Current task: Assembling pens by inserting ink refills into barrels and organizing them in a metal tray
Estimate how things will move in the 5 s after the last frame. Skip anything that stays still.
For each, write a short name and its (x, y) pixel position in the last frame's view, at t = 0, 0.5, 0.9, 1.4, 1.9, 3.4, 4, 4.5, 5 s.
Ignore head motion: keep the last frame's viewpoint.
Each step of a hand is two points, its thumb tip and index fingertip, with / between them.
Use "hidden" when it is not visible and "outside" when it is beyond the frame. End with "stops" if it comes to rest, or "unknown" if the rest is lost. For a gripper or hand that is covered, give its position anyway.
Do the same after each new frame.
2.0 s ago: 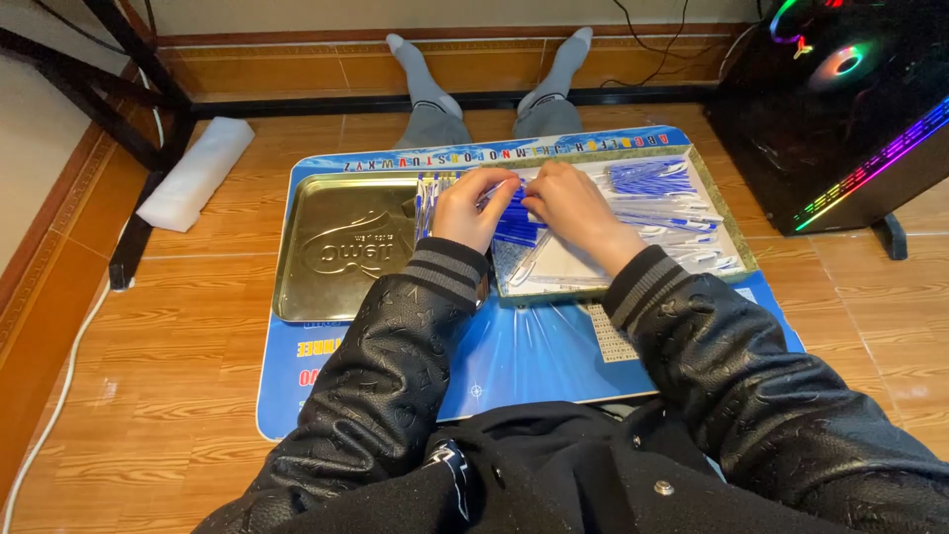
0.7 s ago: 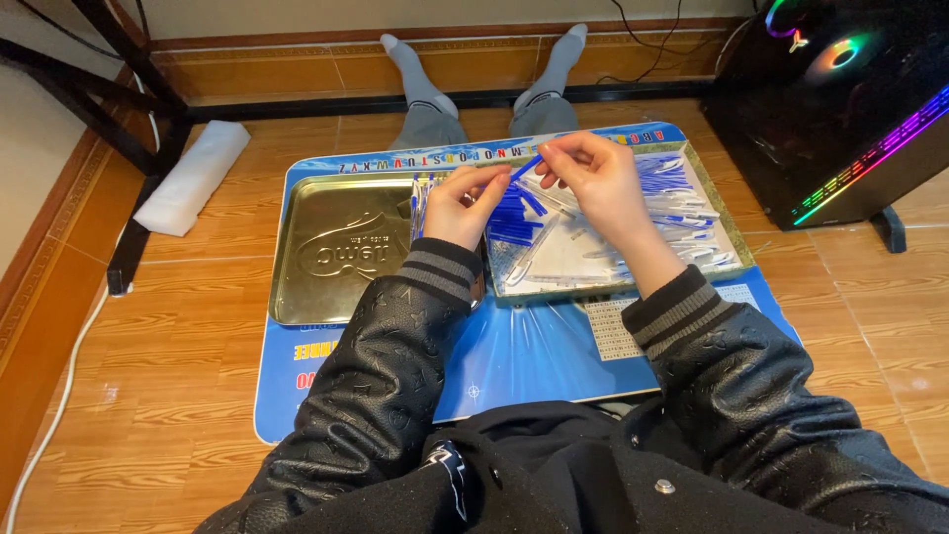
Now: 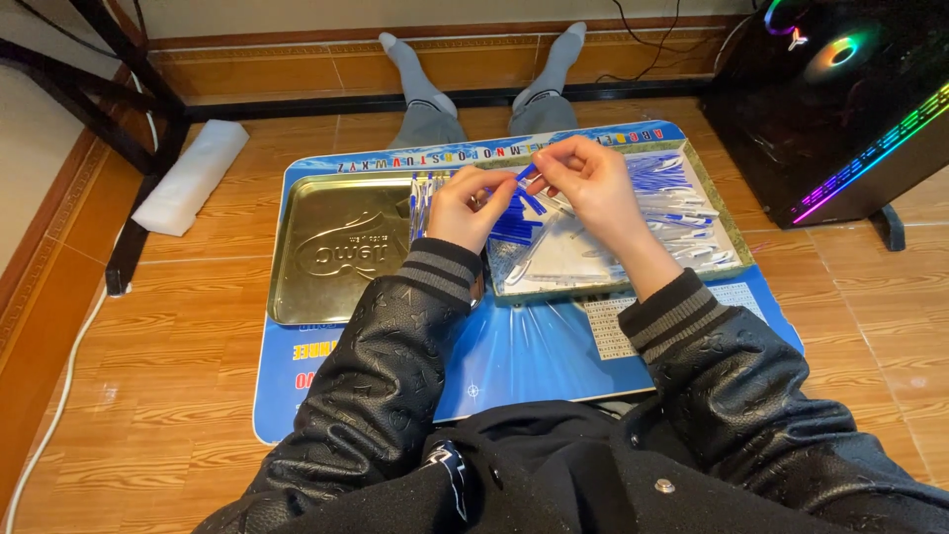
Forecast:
clear pen with white clip and blue trim: (482, 197) (486, 196) (487, 189) (479, 176) hidden (394, 203) (405, 206) (409, 211) (413, 210)
blue pen plunger: (526, 172) (525, 174) (505, 175) (491, 152) hidden hidden hidden hidden hidden
left hand: (512, 184)/(515, 173) (516, 188)/(516, 174) (510, 187)/(511, 182) (500, 173)/(492, 156) (451, 159)/(464, 145) (378, 220)/(381, 207) (405, 227)/(400, 211) (402, 218)/(398, 216) (407, 207)/(401, 211)
right hand: (538, 161)/(538, 157) (538, 163)/(540, 157) (524, 188)/(503, 178) (570, 183)/(548, 175) (569, 182)/(545, 192) (567, 184)/(546, 203) (564, 193)/(545, 207) (563, 194)/(544, 207) (590, 204)/(587, 197)

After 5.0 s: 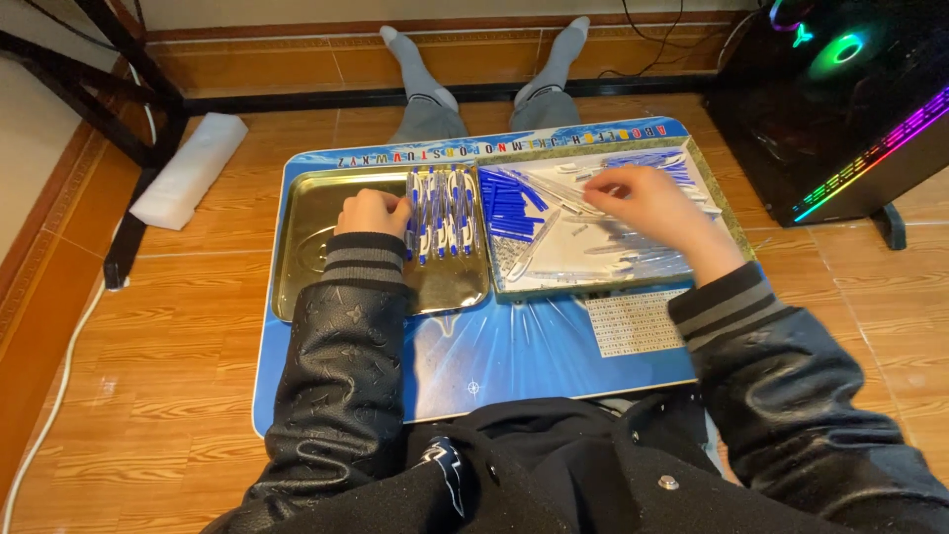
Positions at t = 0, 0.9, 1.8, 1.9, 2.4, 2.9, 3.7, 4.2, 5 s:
clear pen with white clip and blue trim: hidden hidden (525, 151) (521, 153) (488, 178) (446, 183) (448, 187) (446, 187) (429, 154)
left hand: (405, 205)/(399, 208) (423, 193)/(423, 192) (474, 193)/(485, 195) (476, 197)/(486, 189) (472, 181)/(481, 191) (433, 159)/(445, 175) (438, 164)/(447, 179) (437, 165)/(447, 180) (441, 162)/(441, 122)
right hand: (589, 202)/(586, 194) (634, 219)/(634, 209) (538, 155)/(537, 139) (537, 152)/(537, 138) (506, 189)/(506, 174) (553, 239)/(554, 230) (572, 250)/(564, 241) (591, 246)/(581, 242) (563, 238)/(547, 219)

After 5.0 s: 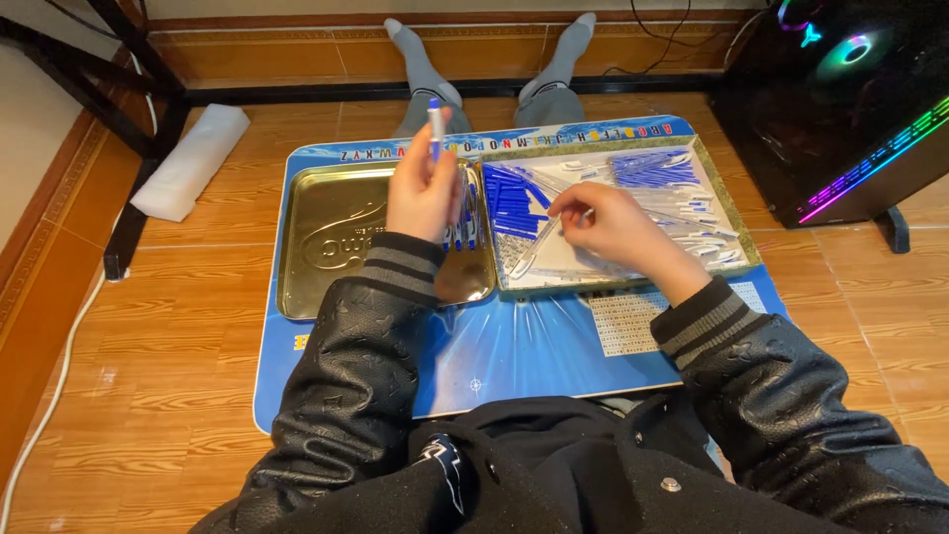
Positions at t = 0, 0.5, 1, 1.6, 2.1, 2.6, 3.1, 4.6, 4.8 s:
clear pen with white clip and blue trim: (436, 145) (531, 202) (534, 207) (529, 204) (529, 201) (523, 201) (525, 200) (456, 161) (394, 157)
left hand: (448, 154)/(449, 113) (541, 198)/(550, 184) (548, 207)/(549, 190) (544, 202)/(546, 183) (539, 200)/(544, 177) (536, 197)/(541, 175) (539, 201)/(542, 173) (459, 154)/(455, 145) (394, 163)/(386, 133)
right hand: (570, 233)/(553, 214) (570, 164)/(574, 133) (552, 176)/(560, 135) (555, 180)/(563, 137) (559, 179)/(568, 139) (560, 176)/(569, 135) (563, 176)/(569, 136) (570, 182)/(575, 146) (571, 181)/(576, 147)

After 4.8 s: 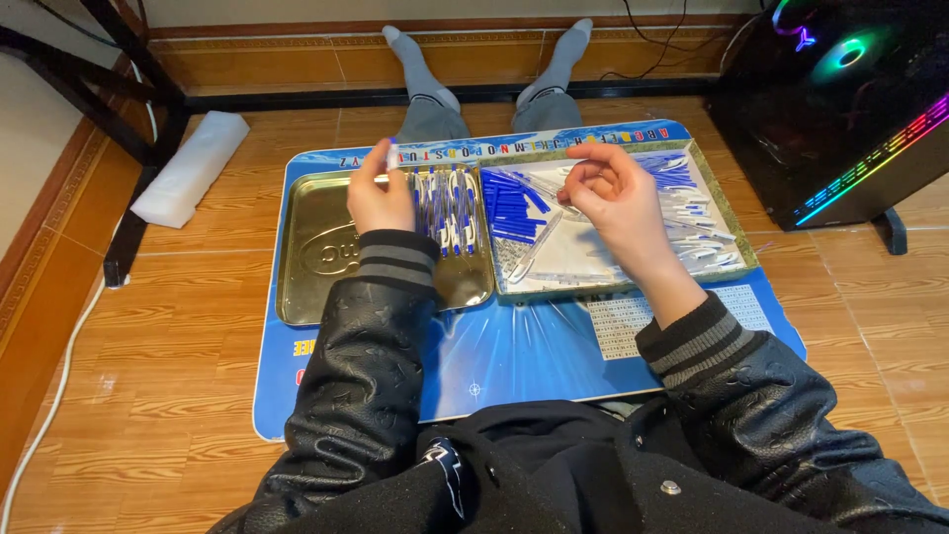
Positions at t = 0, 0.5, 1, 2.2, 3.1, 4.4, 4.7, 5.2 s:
clear pen with white clip and blue trim: (393, 165) (376, 187) (388, 189) (402, 212) stops
clear empty pen barrel with white clip: hidden hidden hidden hidden hidden (631, 254) (642, 241) (622, 203)
left hand: (393, 170)/(385, 141) (377, 204)/(378, 188) (394, 201)/(392, 201) (529, 222)/(533, 210) (529, 233)/(529, 227) (519, 223)/(524, 219) stops
right hand: (567, 187)/(572, 153) (566, 189)/(570, 153) (564, 188)/(568, 154) (547, 196)/(556, 156) (532, 215)/(530, 182) (621, 268)/(624, 255) (631, 256)/(635, 255) (604, 212)/(600, 202)

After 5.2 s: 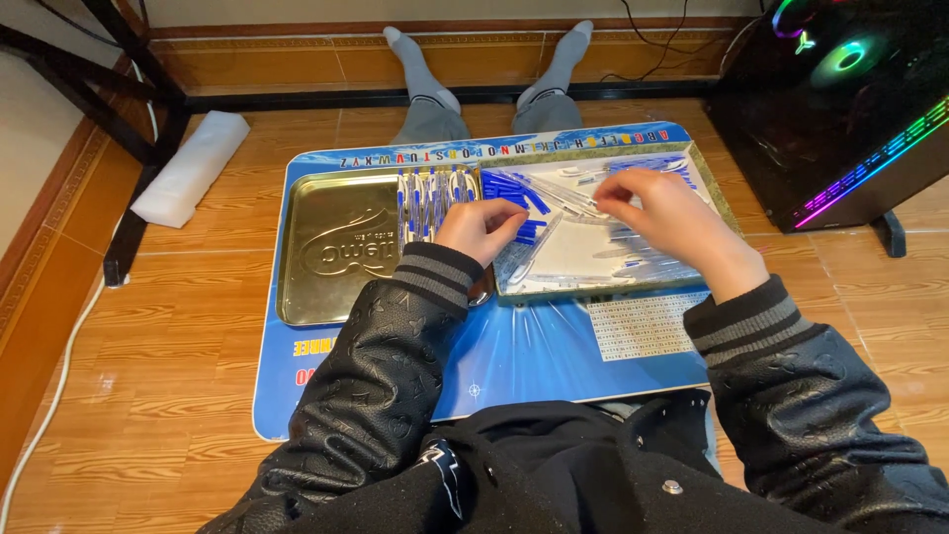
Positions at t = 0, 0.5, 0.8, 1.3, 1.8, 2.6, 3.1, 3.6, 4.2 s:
clear empty pen barrel with white clip: (623, 202) (565, 181) (512, 177) (456, 163) (463, 177) (477, 191) stops
left hand: (519, 217)/(524, 216) (526, 210)/(531, 208) (492, 174)/(493, 158) (446, 146)/(456, 146) (482, 168)/(477, 166) (502, 181)/(494, 176) (504, 183)/(496, 179) stops
right hand: (605, 211)/(600, 201) (617, 140)/(611, 135) (565, 217)/(565, 198) (538, 297)/(538, 277) (521, 281)/(527, 262) (518, 299)/(517, 285) (519, 297)/(522, 285) (524, 289)/(528, 283) (524, 292)/(532, 285)

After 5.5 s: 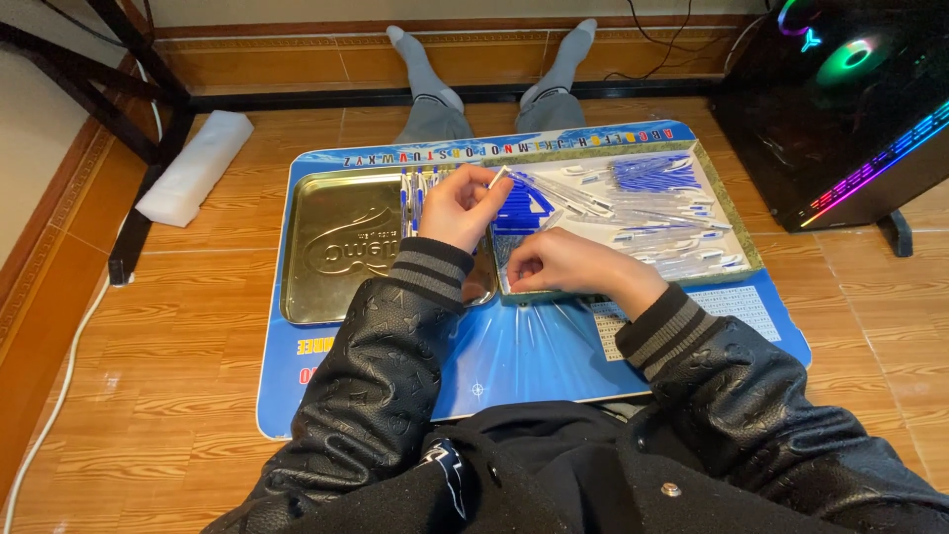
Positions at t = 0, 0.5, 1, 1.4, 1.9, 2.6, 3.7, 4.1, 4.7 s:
clear empty pen barrel with white clip: (486, 190) (487, 191) (486, 190) (491, 195) (503, 209) stops
left hand: (505, 182)/(502, 181) (506, 183)/(503, 182) (505, 185)/(502, 182) (514, 195)/(508, 183) (526, 211)/(526, 188) stops
right hand: (516, 296)/(521, 288) (512, 294)/(509, 287) (513, 295)/(518, 284) (527, 234)/(536, 218) (536, 189)/(541, 171) (536, 190)/(534, 184) (552, 190)/(546, 184) (651, 178)/(654, 178) (651, 190)/(652, 188)

